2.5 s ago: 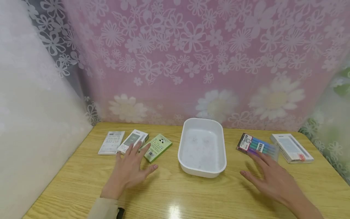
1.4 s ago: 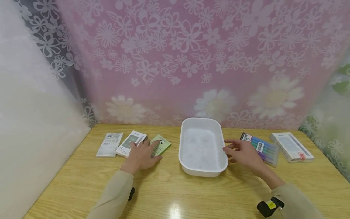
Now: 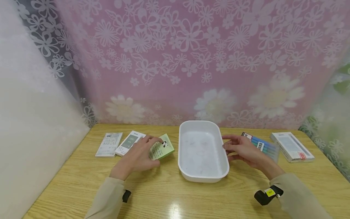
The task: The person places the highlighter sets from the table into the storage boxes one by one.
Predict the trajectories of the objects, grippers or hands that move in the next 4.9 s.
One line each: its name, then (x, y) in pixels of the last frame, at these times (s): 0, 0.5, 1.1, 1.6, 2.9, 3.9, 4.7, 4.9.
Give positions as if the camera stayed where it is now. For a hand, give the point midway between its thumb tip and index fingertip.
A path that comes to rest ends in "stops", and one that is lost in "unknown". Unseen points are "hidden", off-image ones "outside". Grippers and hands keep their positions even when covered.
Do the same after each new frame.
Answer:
green highlighter box with panda picture: (159, 149) (164, 148) (175, 149) (184, 151) (199, 153) (203, 161) stops
left hand: (165, 151) (169, 151) (181, 153) (189, 155) (205, 157) (211, 164) (211, 160) (209, 153)

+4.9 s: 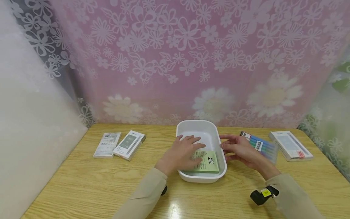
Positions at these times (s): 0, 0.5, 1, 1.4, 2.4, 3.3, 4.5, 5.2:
white highlighter box with gray-green panel: (129, 145) (129, 145) (129, 145) (129, 145) (129, 145) (131, 142) (137, 141) (146, 137)
left hand: (207, 152) (201, 143) (188, 139) (180, 138) (157, 137) (147, 140) (151, 143) (160, 140)

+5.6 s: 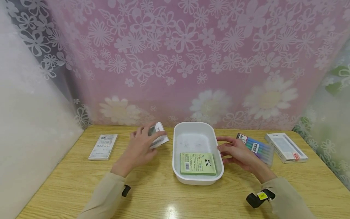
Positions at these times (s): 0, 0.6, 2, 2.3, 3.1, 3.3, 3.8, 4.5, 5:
white highlighter box with gray-green panel: (153, 137) (162, 133) (182, 130) (187, 129) (192, 129) (192, 131) (191, 133) (193, 136) (194, 140)
left hand: (165, 140) (173, 136) (192, 135) (196, 136) (201, 135) (200, 137) (201, 138) (205, 139) (207, 143)

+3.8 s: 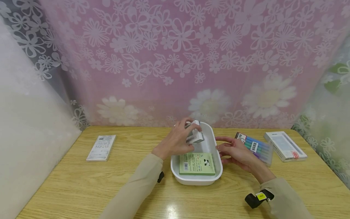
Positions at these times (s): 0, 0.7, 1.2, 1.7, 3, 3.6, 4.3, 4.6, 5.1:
white highlighter box with gray-green panel: (190, 133) (191, 136) (192, 140) stops
left hand: (200, 138) (204, 139) (206, 143) (202, 143) (157, 141) (145, 140) (127, 139) (123, 141) (121, 140)

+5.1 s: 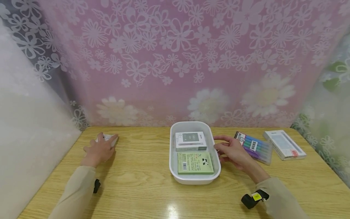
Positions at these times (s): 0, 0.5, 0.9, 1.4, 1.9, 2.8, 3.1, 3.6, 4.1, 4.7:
flat white highlighter pack with printed text and barcode: (102, 145) (101, 144) (104, 141) (114, 137) (131, 136) (144, 138) (147, 138) (154, 139) (162, 142) (172, 145)
left hand: (120, 140) (122, 144) (124, 143) (131, 138) (145, 139) (157, 141) (160, 142) (167, 142) (175, 144) (183, 148)

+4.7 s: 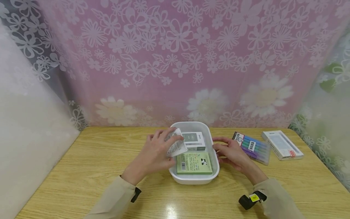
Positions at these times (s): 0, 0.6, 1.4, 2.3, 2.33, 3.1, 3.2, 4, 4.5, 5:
flat white highlighter pack with printed text and barcode: (171, 144) (182, 145) (191, 147) (192, 153) (192, 153) (193, 158) stops
left hand: (182, 148) (191, 151) (200, 152) (202, 159) (202, 159) (205, 163) (206, 163) (205, 165) (202, 156) (181, 146)

